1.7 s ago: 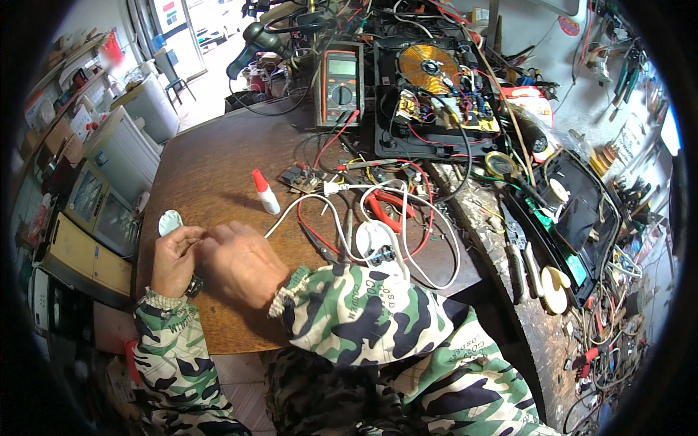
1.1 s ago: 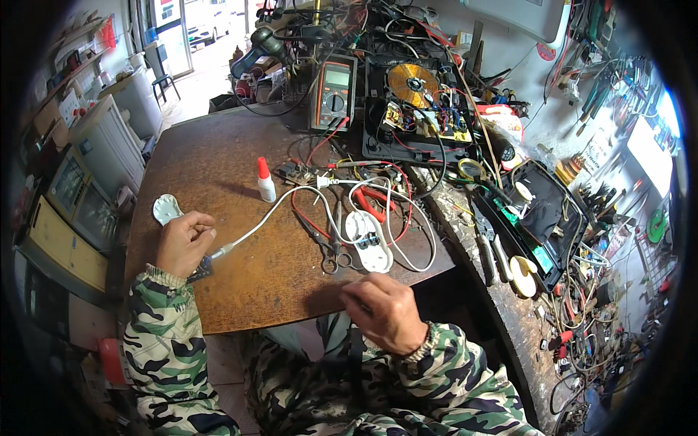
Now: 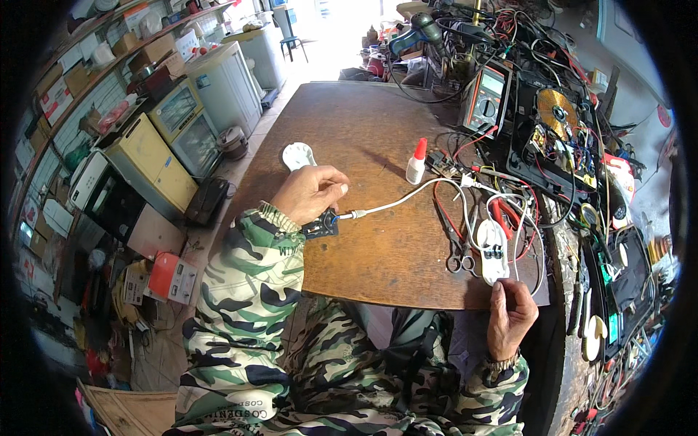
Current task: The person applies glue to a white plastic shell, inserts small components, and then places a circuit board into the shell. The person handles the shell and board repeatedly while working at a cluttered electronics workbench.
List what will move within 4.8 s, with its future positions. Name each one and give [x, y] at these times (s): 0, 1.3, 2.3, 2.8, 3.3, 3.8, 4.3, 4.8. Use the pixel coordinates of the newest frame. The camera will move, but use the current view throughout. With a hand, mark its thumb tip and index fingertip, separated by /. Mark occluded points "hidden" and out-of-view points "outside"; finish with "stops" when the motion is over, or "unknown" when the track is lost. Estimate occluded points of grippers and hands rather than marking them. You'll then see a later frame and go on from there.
white plastic shell with dark buttons: [493, 252] [494, 252] [509, 234] [472, 197] [463, 206] [465, 192] [459, 190] [456, 193]
left hand: [342, 188]/[343, 188] [316, 215]/[320, 206] [490, 245]/[498, 212] [463, 184]/[463, 191] [469, 194]/[467, 197] [459, 202]/[464, 169] [453, 208]/[456, 161] [452, 209]/[458, 161]
right hand: [498, 286]/[499, 286] [487, 291]/[496, 285] [548, 224]/[537, 236] [504, 162]/[495, 181] [490, 169]/[480, 188] [496, 170]/[482, 171] [490, 182]/[481, 165] [483, 183]/[475, 168]

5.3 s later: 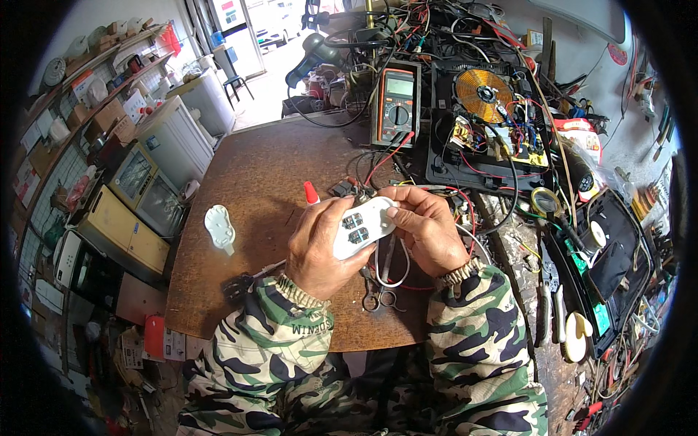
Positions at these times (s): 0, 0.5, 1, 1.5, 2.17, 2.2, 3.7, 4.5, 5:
white plastic shell with dark buttons: [363, 227] [361, 226] [363, 227] [362, 227] [364, 224] [363, 222] [346, 236] [355, 228] [357, 224]
left hand: [363, 243]/[347, 197] [362, 243]/[345, 197] [362, 244]/[349, 201] [363, 245]/[348, 201] [371, 248]/[350, 203] [372, 247]/[351, 205] [300, 200]/[329, 214] [309, 199]/[341, 209] [310, 201]/[344, 206]

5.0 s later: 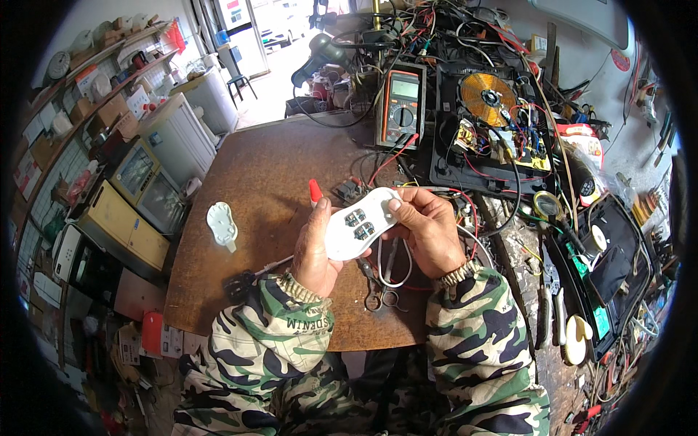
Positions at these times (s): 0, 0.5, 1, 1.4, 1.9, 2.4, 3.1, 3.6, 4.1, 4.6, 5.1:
white plastic shell with dark buttons: [362, 223] [362, 221] [362, 213] [353, 211] [358, 222] [361, 223] [363, 227] [352, 220] [351, 219] [333, 216] [343, 222]
left hand: [317, 199]/[350, 205] [321, 197]/[352, 209] [328, 200]/[351, 206] [312, 204]/[335, 196] [315, 193]/[353, 212] [321, 199]/[356, 216] [333, 210]/[359, 209] [318, 197]/[342, 207] [324, 195]/[343, 206] [322, 200]/[328, 200] [333, 202]/[344, 207]
right hand: [394, 201]/[387, 199] [394, 202]/[388, 195] [397, 200]/[386, 191] [391, 207]/[378, 185] [396, 197]/[380, 213] [394, 199]/[379, 218] [390, 204]/[378, 220] [382, 210]/[373, 224] [384, 212]/[375, 226] [371, 223]/[362, 230] [371, 235]/[366, 242]

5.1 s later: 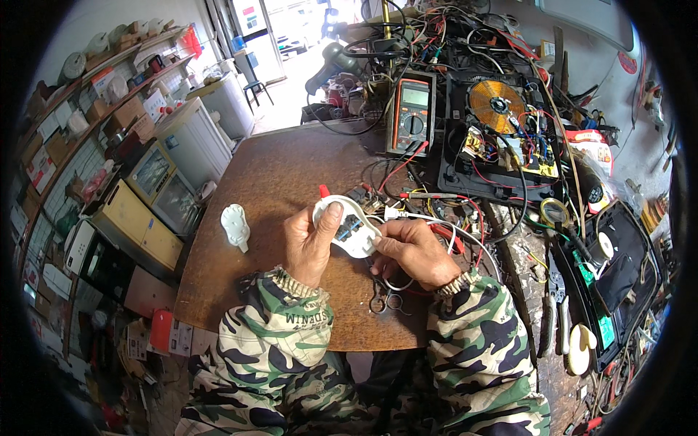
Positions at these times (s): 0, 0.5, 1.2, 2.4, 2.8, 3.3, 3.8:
white plastic shell with dark buttons: [347, 227] [342, 218] [338, 209] [332, 231] stops
left hand: [336, 207]/[347, 212] [313, 197]/[335, 204] [300, 200]/[328, 184] [288, 198]/[350, 205] [291, 197]/[353, 214] [293, 196]/[357, 213] [289, 197]/[347, 211]
right hand: [374, 240]/[369, 247] [375, 238]/[364, 228] [369, 240]/[367, 219] [359, 253]/[351, 263] [355, 257]/[351, 270] stops

